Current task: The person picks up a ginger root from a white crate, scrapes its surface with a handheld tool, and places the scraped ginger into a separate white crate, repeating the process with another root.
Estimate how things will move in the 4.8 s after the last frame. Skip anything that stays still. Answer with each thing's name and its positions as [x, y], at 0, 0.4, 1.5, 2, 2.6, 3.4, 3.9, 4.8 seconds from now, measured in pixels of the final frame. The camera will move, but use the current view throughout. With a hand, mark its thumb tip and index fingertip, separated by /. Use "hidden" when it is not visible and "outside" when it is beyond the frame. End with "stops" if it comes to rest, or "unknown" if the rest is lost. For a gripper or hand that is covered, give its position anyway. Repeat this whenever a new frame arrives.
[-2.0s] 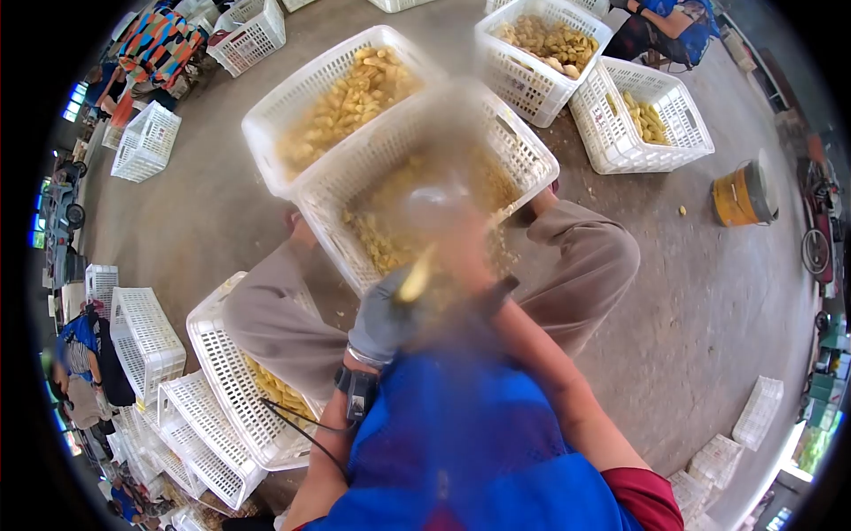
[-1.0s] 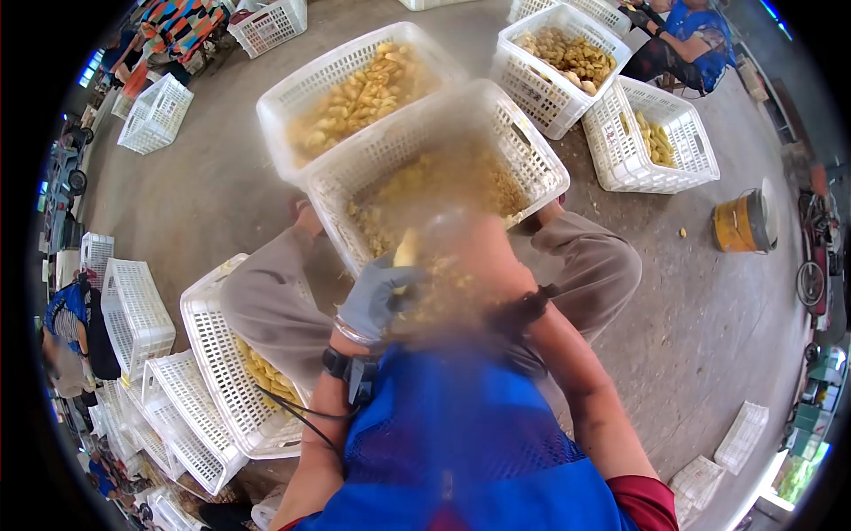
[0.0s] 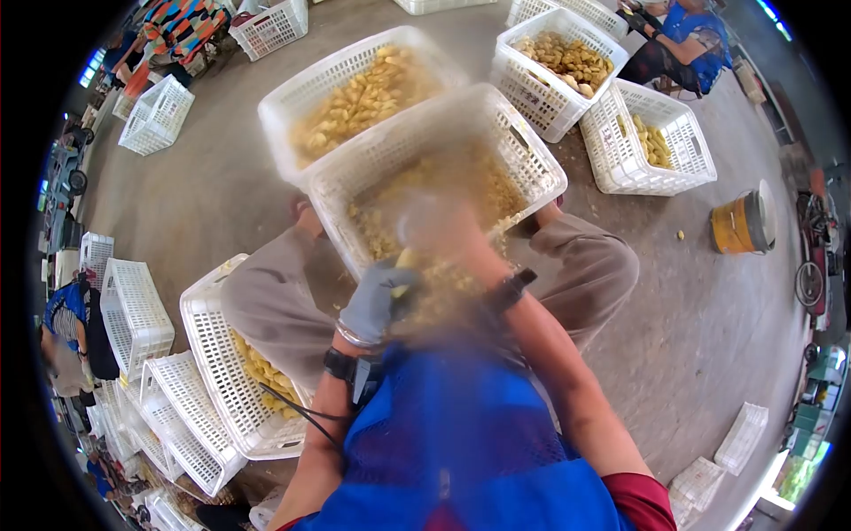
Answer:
pale yellow ginger root: [404, 267] [417, 274] [423, 274] [405, 256] [404, 263] [411, 260] [386, 259] [434, 251]
metal ring scraper with blade: [419, 216] [454, 200] [438, 222] [447, 217] [415, 245] [449, 234] [467, 228] [474, 226]
left hand: [414, 270]/[422, 262] [414, 276]/[433, 277] [439, 287]/[425, 263] [421, 280]/[410, 260] [423, 282]/[405, 260] [423, 279]/[411, 249] [396, 266]/[378, 236] [448, 277]/[437, 249]
right hand: [425, 218]/[429, 202] [437, 216]/[441, 198] [424, 237]/[424, 240] [432, 229]/[436, 222] [412, 251]/[419, 243] [436, 245]/[436, 236] [466, 226]/[461, 215] [474, 236]/[478, 234]

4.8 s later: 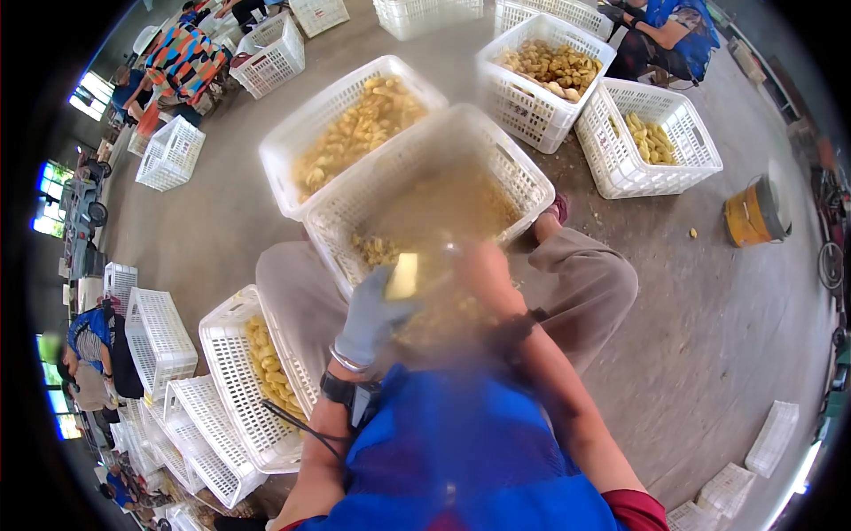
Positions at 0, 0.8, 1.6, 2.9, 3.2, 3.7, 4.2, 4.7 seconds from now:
pale yellow ginger root: [403, 276] [429, 272] [342, 269] [330, 286] [352, 281] [359, 282] stops
metal ring scraper with blade: [452, 248] hidden [403, 266] [377, 247] [380, 258] [381, 261] [384, 266] [403, 265]
left hand: [416, 300]/[408, 274] [431, 287]/[421, 264] [327, 271]/[339, 250] [340, 308]/[346, 277] [362, 303]/[367, 283] [370, 303]/[375, 280] [371, 303]/[372, 279] [363, 302]/[370, 285]
right hand: [452, 258]/[457, 255] [463, 271]/[466, 262] [389, 280]/[396, 282] [363, 262]/[370, 258] [367, 265]/[377, 270] [368, 270]/[377, 277] [372, 274]/[378, 278] [398, 273]/[402, 268]

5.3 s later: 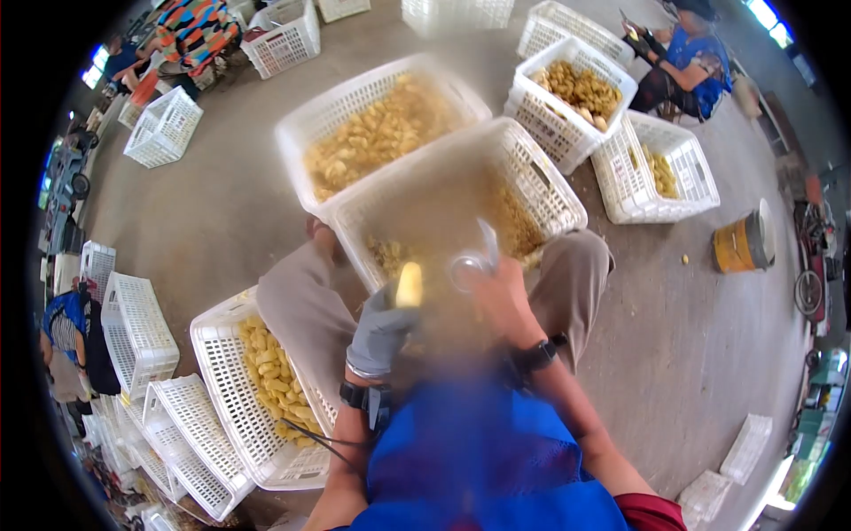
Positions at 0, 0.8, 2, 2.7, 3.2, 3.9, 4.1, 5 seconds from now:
tapered yellow ginger root: hidden hidden hidden hidden hidden hidden [398, 115] [457, 322]
metal ring scraper with blade: [476, 260] [465, 244] [458, 257] hidden hidden hidden hidden [484, 296]
left hand: [415, 310]/[417, 279] [244, 270]/[233, 269] [340, 199]/[336, 193] [346, 193]/[338, 191] [447, 136]/[463, 117] [414, 137]/[416, 127] [403, 124]/[404, 114] [452, 313]/[464, 298]
right hand: [462, 268]/[461, 269] [451, 254]/[455, 263] [446, 262]/[451, 262] [451, 263]/[455, 261] [442, 248]/[453, 251] [444, 249]/[450, 255] [446, 254]/[449, 257] [475, 300]/[472, 291]

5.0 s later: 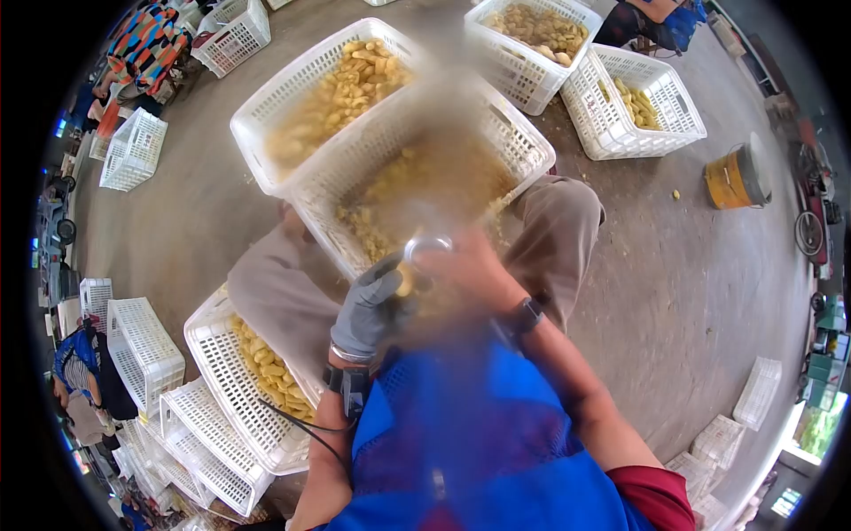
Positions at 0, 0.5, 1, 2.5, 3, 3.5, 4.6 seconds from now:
tapered yellow ginger root: [404, 279] [414, 284] [410, 291] [399, 285] [384, 268] [402, 275] [396, 272]
metal ring scraper with blade: [428, 247] [446, 217] [422, 240] hidden [429, 212] [423, 216] [439, 196]
left hand: [393, 270]/[413, 253] [411, 299]/[417, 277] [423, 300]/[419, 271] [381, 305]/[399, 273] [395, 287]/[378, 252] [395, 279]/[409, 259] [398, 288]/[390, 259]
right hand: [418, 253]/[417, 244] [428, 234]/[432, 221] [419, 253]/[421, 243] [433, 239]/[433, 230] [422, 238]/[414, 230] [409, 241]/[406, 225] [413, 214]/[419, 213]

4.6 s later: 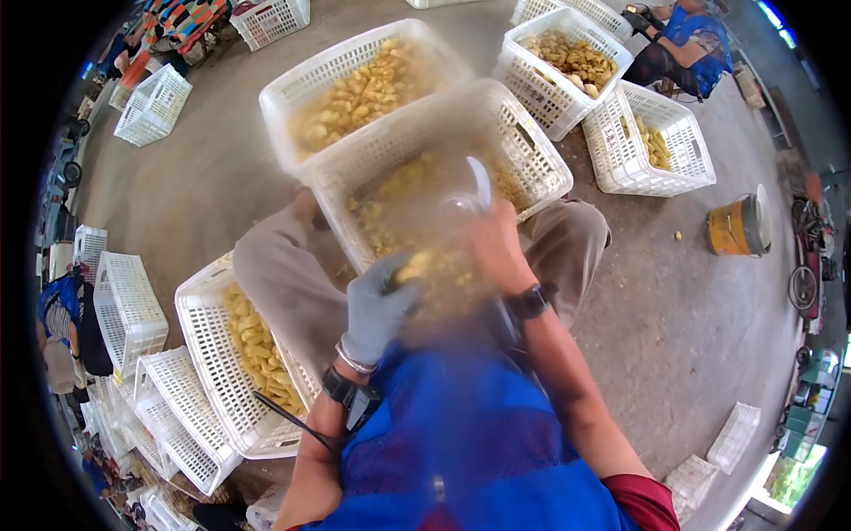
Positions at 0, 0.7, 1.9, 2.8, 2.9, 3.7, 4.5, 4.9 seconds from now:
tapered yellow ginger root: [415, 267] [404, 262] [424, 264] [404, 263] [407, 260] [404, 255] [413, 266] [405, 250]
metal ring scraper with blade: [467, 200] [437, 215] [455, 215] [430, 228] [466, 199] [453, 209] [470, 205] [442, 233]
left hand: [415, 283]/[410, 254] [407, 272]/[404, 253] [413, 274]/[419, 255] [399, 267]/[399, 253] [395, 272]/[395, 258] [395, 268]/[395, 256] [407, 276]/[410, 258] [398, 246]/[403, 232]
right hand: [440, 214]/[444, 214] [426, 225]/[429, 224] [441, 227]/[440, 231] [432, 226]/[435, 224] [447, 207]/[449, 210] [439, 223]/[443, 203] [454, 206]/[453, 214] [435, 237]/[432, 250]

